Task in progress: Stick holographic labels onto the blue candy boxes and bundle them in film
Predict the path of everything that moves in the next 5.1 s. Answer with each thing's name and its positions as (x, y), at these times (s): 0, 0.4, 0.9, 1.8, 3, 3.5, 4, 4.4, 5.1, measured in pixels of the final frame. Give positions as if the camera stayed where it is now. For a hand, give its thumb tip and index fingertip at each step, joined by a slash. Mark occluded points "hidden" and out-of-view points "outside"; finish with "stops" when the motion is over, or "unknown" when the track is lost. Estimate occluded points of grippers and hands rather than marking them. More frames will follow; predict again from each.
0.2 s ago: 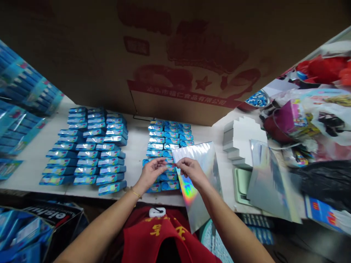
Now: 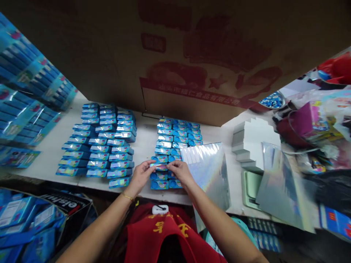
holographic label sheet: (206, 179) (206, 179) (206, 179) (206, 183) (210, 187) (208, 185) (208, 186) (210, 178) (210, 178)
holographic label strip: (159, 166) (155, 159) (159, 159) stops
holographic label strip: hidden hidden hidden hidden hidden hidden (209, 163) (174, 170) (157, 167)
left hand: (156, 166)/(156, 161) (149, 160)/(149, 156) (148, 160)/(149, 157) (189, 156)/(190, 147) (200, 152)/(199, 154) (199, 152)/(198, 156) (196, 151)/(197, 149) (168, 170)/(167, 165) (150, 166)/(149, 162)
right hand: (168, 165)/(169, 167) (161, 158)/(161, 161) (164, 165)/(159, 158) (201, 150)/(199, 146) (204, 152)/(201, 151) (206, 159)/(201, 153) (219, 164)/(217, 167) (182, 167)/(181, 168) (163, 167)/(162, 169)

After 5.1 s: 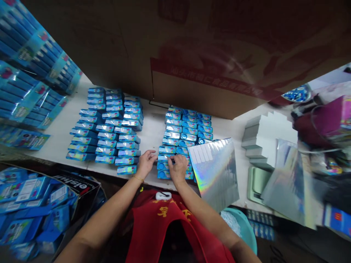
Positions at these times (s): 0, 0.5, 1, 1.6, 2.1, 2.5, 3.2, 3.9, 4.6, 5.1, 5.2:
holographic label sheet: (214, 172) (216, 171) (209, 177) (209, 178) (217, 177) (218, 175) (218, 175) (219, 173) (214, 180) (214, 179) (211, 175)
holographic label strip: hidden hidden hidden hidden (230, 164) (174, 172) (163, 166) (164, 166) stops
left hand: (157, 156)/(156, 152) (174, 150)/(175, 145) (210, 143)/(208, 144) (208, 141)/(207, 144) (211, 144)/(213, 145) (171, 174)/(169, 166) (156, 165)/(154, 160) (190, 154)/(190, 148) (211, 148)/(208, 145) (212, 145)/(209, 144) (211, 143)/(208, 144)
right hand: (171, 157)/(170, 159) (199, 157)/(193, 151) (214, 146)/(210, 141) (212, 149)/(208, 144) (241, 166)/(239, 169) (184, 174)/(185, 176) (168, 166)/(168, 169) (207, 163)/(200, 157) (218, 148)/(214, 146) (214, 145)/(212, 142) (214, 145)/(212, 142)

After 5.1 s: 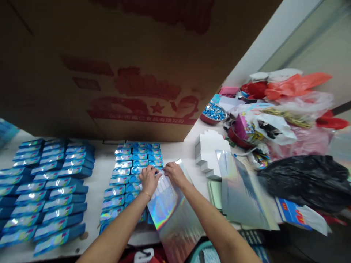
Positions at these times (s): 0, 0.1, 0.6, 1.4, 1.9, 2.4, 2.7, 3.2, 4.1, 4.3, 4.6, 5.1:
holographic label sheet: (175, 210) (172, 207) (173, 203) (178, 200) stops
row of blue candy boxes: (114, 202) (114, 202) (114, 202) (114, 202) (114, 202) (114, 202) (114, 202) (114, 202) (100, 204) (86, 205) stops
holographic label strip: hidden hidden hidden (123, 217) (95, 237) (101, 234) (106, 231) (108, 231) hidden hidden hidden hidden
left hand: (161, 173)/(159, 173) (160, 172)/(159, 173) (159, 170)/(158, 172) (114, 218)/(113, 209) (81, 233)/(89, 228) (93, 236)/(95, 228) (97, 233)/(99, 224) (99, 245)/(107, 228) (110, 227)/(110, 206) (98, 226)/(97, 207) (106, 217)/(97, 196) (104, 214)/(98, 195)
right hand: (165, 173)/(163, 169) (164, 172)/(163, 170) (170, 174)/(169, 175) (133, 211)/(134, 212) (103, 235)/(107, 236) (108, 230)/(111, 233) (112, 228)/(113, 231) (118, 239)/(109, 229) (85, 210)/(102, 185) (76, 204)/(88, 181) (108, 180)/(112, 160) (116, 181)/(113, 156)

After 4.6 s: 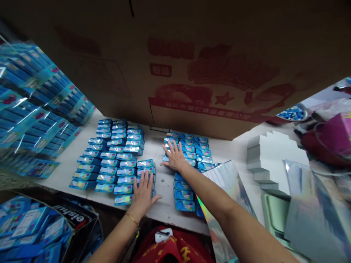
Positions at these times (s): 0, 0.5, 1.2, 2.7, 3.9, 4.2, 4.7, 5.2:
holographic label sheet: (228, 197) (228, 197) (228, 197) (237, 208) (219, 190) (219, 190) (225, 201) (229, 208)
row of blue candy boxes: (171, 148) (170, 148) (153, 143) stops
holographic label strip: hidden hidden hidden (240, 167) (182, 134) (183, 134) (187, 135) (187, 135)
left hand: (160, 193)/(153, 174) (158, 191)/(153, 173) (157, 189)/(153, 173) (220, 161)/(219, 160) (177, 132)/(178, 129) (177, 135)/(178, 133) (221, 165)/(216, 165) (225, 166)/(224, 169)
right hand: (161, 162)/(164, 145) (166, 165)/(164, 142) (158, 136)/(165, 129) (251, 165)/(247, 167) (189, 133)/(188, 134) (191, 136)/(189, 134) (232, 155)/(224, 151) (235, 166)/(230, 160)

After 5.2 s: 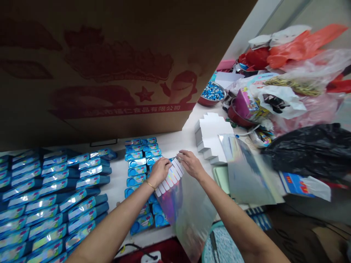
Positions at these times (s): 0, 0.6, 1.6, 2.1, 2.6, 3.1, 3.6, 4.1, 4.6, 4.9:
holographic label strip: hidden hidden (151, 160) (129, 153) (132, 150) stops
left hand: (171, 164)/(171, 167) (172, 166)/(174, 169) (143, 166)/(143, 159) (121, 153)/(119, 150) (125, 152)/(123, 150) (159, 162)/(157, 159) (179, 162)/(179, 164) (180, 165)/(182, 166) (184, 163)/(183, 169) (180, 161)/(181, 163)
right hand: (181, 160)/(175, 155) (180, 164)/(177, 162) (156, 156)/(159, 157) (135, 149)/(135, 151) (137, 149)/(137, 148) (171, 144)/(165, 141) (188, 158)/(182, 156) (190, 160)/(186, 158) (191, 167)/(183, 163) (198, 169)/(194, 170)

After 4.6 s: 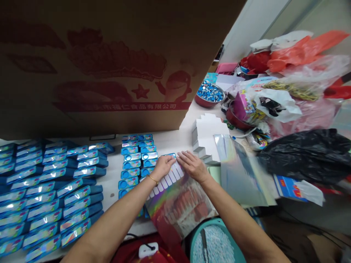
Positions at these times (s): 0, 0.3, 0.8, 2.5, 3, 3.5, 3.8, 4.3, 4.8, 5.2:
holographic label sheet: (177, 201) (176, 195) (166, 203) (166, 203) (149, 222) (116, 259) (153, 239) (164, 227) (167, 214) (170, 203)
holographic label strip: hidden (182, 162) (146, 161) (128, 150) hidden hidden hidden hidden hidden hidden
left hand: (176, 159)/(175, 165) (173, 157)/(173, 159) (140, 162)/(141, 158) (121, 151)/(125, 148) (156, 177)/(158, 176) (138, 194)/(145, 185) (145, 190)/(153, 183) (158, 179)/(163, 178) (161, 175)/(166, 175) (161, 165)/(163, 166)
right hand: (182, 163)/(175, 159) (187, 164)/(183, 165) (151, 156)/(152, 157) (139, 150)/(134, 146) unknown

